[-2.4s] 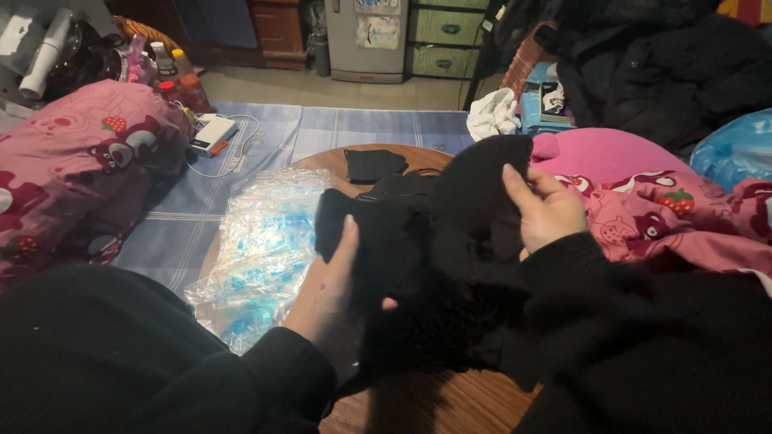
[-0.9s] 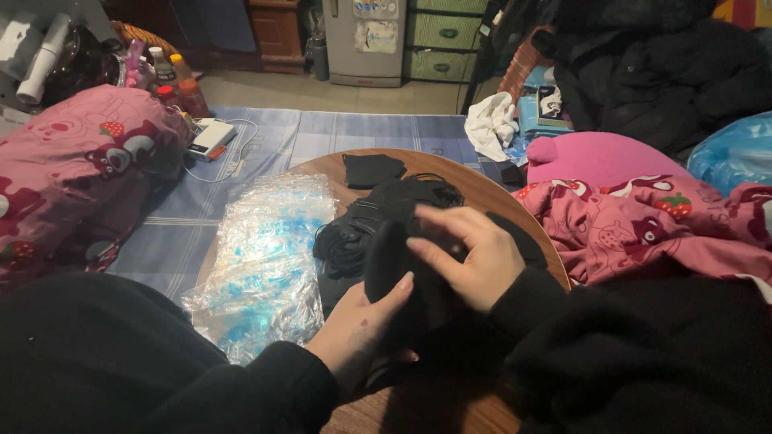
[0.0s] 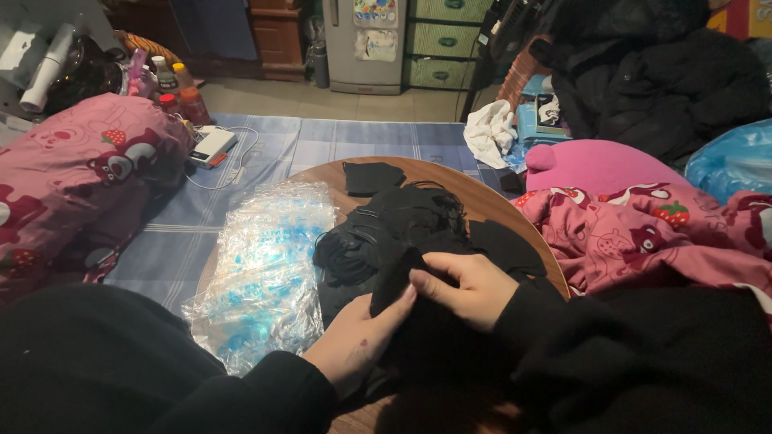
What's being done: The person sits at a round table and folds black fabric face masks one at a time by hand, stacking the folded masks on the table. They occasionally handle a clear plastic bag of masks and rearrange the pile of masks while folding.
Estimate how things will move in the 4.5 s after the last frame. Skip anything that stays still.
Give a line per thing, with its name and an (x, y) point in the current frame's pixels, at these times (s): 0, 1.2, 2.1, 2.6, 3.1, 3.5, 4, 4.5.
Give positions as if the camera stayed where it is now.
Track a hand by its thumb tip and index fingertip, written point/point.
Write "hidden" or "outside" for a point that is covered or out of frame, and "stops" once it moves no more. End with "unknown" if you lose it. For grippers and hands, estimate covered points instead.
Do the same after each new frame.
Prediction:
stack of black face masks: (404, 289) (420, 251) (417, 256) (430, 252) (428, 271) (435, 269) (401, 279) (395, 292)
clear plastic bag: hidden (261, 273) (244, 228) (363, 262) (367, 259) (381, 256) (328, 195) (383, 241)
left hand: (409, 288)/(418, 318) (244, 280)/(211, 299) (200, 240)/(196, 212) (351, 260)/(349, 268) (342, 248)/(348, 256) (317, 225)/(339, 229) (312, 219)/(322, 215) (378, 273)/(386, 253)
right hand: (416, 277)/(425, 293) (429, 227)/(425, 227) (450, 231)/(429, 244) (441, 225)/(432, 232) (445, 236)/(442, 251) (450, 234)/(446, 246) (428, 273)/(416, 260) (415, 289)/(402, 272)

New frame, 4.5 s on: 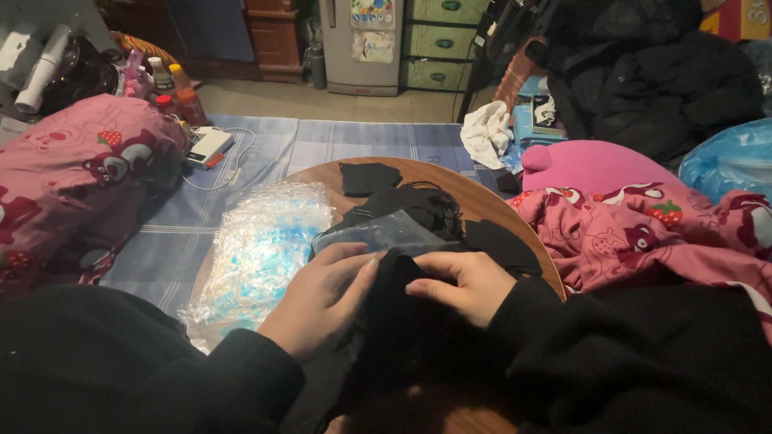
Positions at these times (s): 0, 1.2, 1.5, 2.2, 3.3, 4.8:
stack of black face masks: (392, 289) (391, 277) (401, 272) (401, 292) (422, 251) hidden
clear plastic bag: (380, 239) (402, 229) (420, 248) (431, 282) (425, 229) hidden
left hand: (375, 271)/(383, 250) (421, 299)/(431, 259) (452, 332)/(471, 287) (374, 251)/(367, 264) (354, 241)/(376, 258) (414, 331)/(411, 337)
right hand: (412, 287)/(399, 270) (424, 253)/(417, 243) (431, 256)/(427, 240) (432, 283)/(433, 257) (463, 229)/(454, 217) unknown

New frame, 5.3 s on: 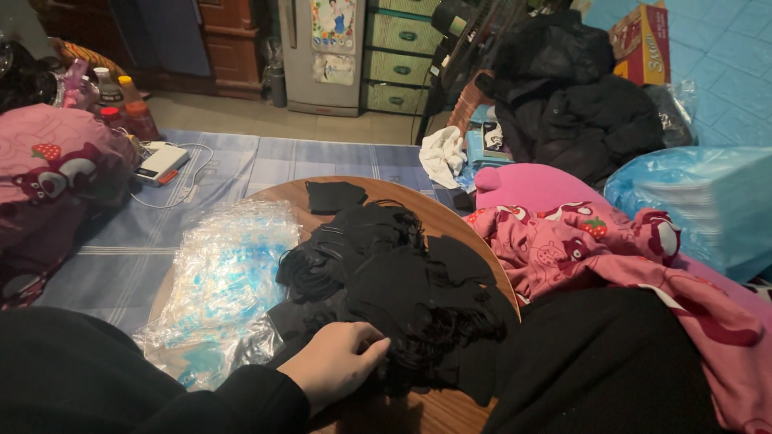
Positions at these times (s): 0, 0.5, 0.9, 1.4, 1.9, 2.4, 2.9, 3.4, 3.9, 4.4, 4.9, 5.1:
stack of black face masks: hidden hidden hidden hidden hidden (378, 289) (385, 269) (339, 276) (298, 261) (321, 272) (363, 294) (363, 295)
black face mask: hidden hidden hidden hidden hidden hidden hidden hidden (371, 297) (383, 268) hidden hidden
left hand: (381, 347)/(379, 355) (382, 348)/(378, 355) (378, 349)/(374, 354) (379, 352)/(375, 359) (370, 343)/(369, 346) (338, 319)/(337, 325) (320, 256)/(336, 277) (338, 254)/(336, 285) (282, 250)/(311, 259) (315, 261)/(340, 277) (359, 280)/(380, 302) (359, 280)/(379, 302)

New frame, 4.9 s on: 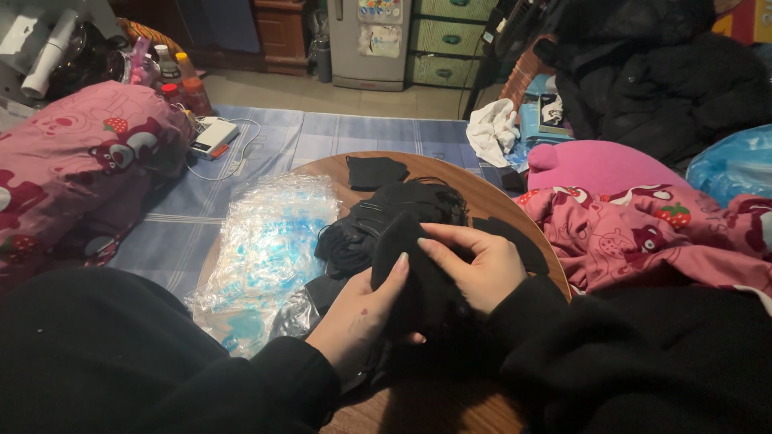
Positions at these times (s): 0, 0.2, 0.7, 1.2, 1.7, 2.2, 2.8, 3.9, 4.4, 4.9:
stack of black face masks: (408, 271) (408, 272) (339, 231) (340, 231) (362, 246) (405, 268) (407, 271) (314, 235) (325, 235) (364, 250)
black face mask: hidden hidden (421, 271) (420, 268) (434, 237) hidden hidden hidden hidden hidden
black face mask: hidden hidden hidden hidden hidden hidden hidden (418, 267) (420, 270) (426, 238)
left hand: (405, 256)/(425, 280) (405, 256)/(424, 281) (325, 209)/(339, 233) (327, 213)/(341, 236) (369, 224)/(373, 253) (404, 257)/(419, 280) (405, 259)/(419, 281) (303, 206)/(315, 233) (313, 206)/(323, 237) (365, 236)/(381, 247)
right hand: (428, 251)/(425, 232) (428, 250)/(424, 234) (420, 267)/(441, 251) (407, 301)/(424, 266) (471, 209)/(476, 202) (427, 252)/(430, 239) (426, 250)/(428, 234) (403, 296)/(429, 250) (418, 305)/(416, 265) (450, 223)/(454, 205)

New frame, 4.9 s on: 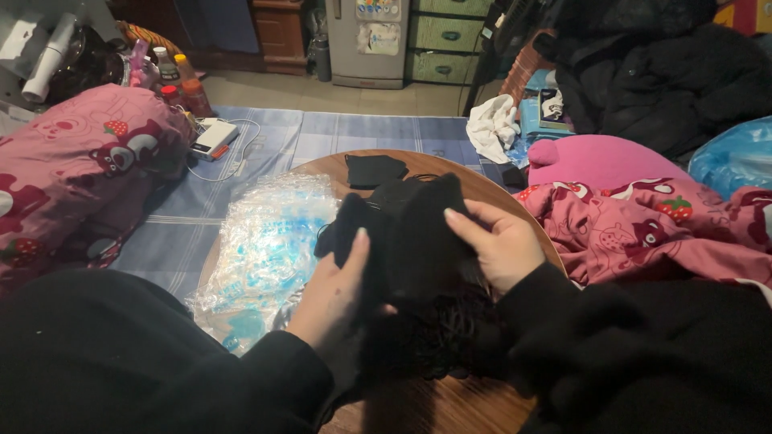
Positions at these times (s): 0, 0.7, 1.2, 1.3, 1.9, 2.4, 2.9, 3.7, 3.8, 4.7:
stack of black face masks: (362, 247) (397, 265) (402, 267) (405, 267) (402, 274) (318, 231) (320, 229) (379, 250) (379, 250) (401, 269)
black face mask: hidden hidden hidden hidden hidden (414, 268) (417, 269) (395, 241) (395, 241) hidden
left hand: (362, 233)/(379, 244) (403, 257)/(420, 275) (402, 259)/(418, 278) (404, 266)/(415, 286) (399, 266)/(405, 301) (307, 202)/(322, 237) (309, 200)/(326, 233) (362, 221)/(401, 242) (372, 232)/(402, 254) (405, 262)/(420, 279)
right hand: (448, 219)/(452, 201) (415, 255)/(417, 230) (416, 253)/(418, 231) (417, 248)/(419, 218) (409, 262)/(409, 219) (405, 291)/(418, 249) (414, 293)/(411, 264) (426, 284)/(388, 254) (422, 286)/(392, 247) (424, 251)/(419, 237)

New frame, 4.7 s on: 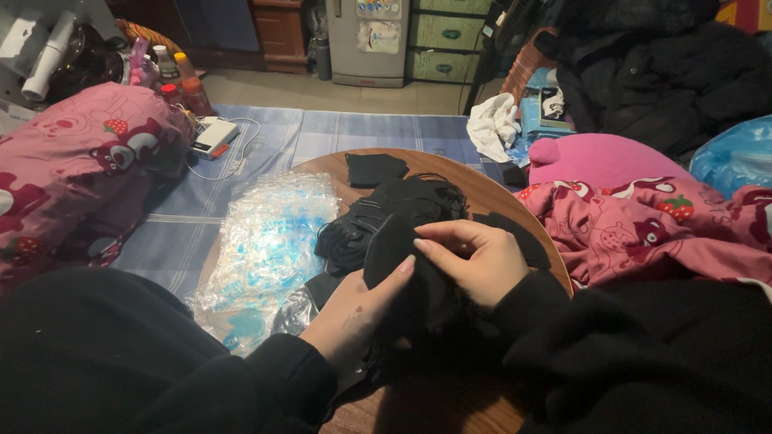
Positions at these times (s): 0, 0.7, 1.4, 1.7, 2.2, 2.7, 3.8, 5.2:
stack of black face masks: (402, 268) (402, 274) (402, 270) (361, 240) (345, 239) (344, 238) (351, 245) (397, 269)
black face mask: hidden hidden hidden hidden hidden (465, 271) (502, 188) (412, 263)
left hand: (407, 261)/(421, 278) (393, 297)/(397, 274) (390, 275)/(398, 282) (343, 212)/(354, 245) (332, 204)/(350, 241) (332, 206)/(351, 242) (332, 219)/(357, 246) (394, 241)/(424, 267)
right hand: (425, 250)/(421, 236) (400, 267)/(408, 225) (404, 273)/(407, 225) (437, 241)/(443, 226) (437, 271)/(450, 245) (439, 266)/(441, 263) (562, 170)/(559, 173) (429, 247)/(427, 234)

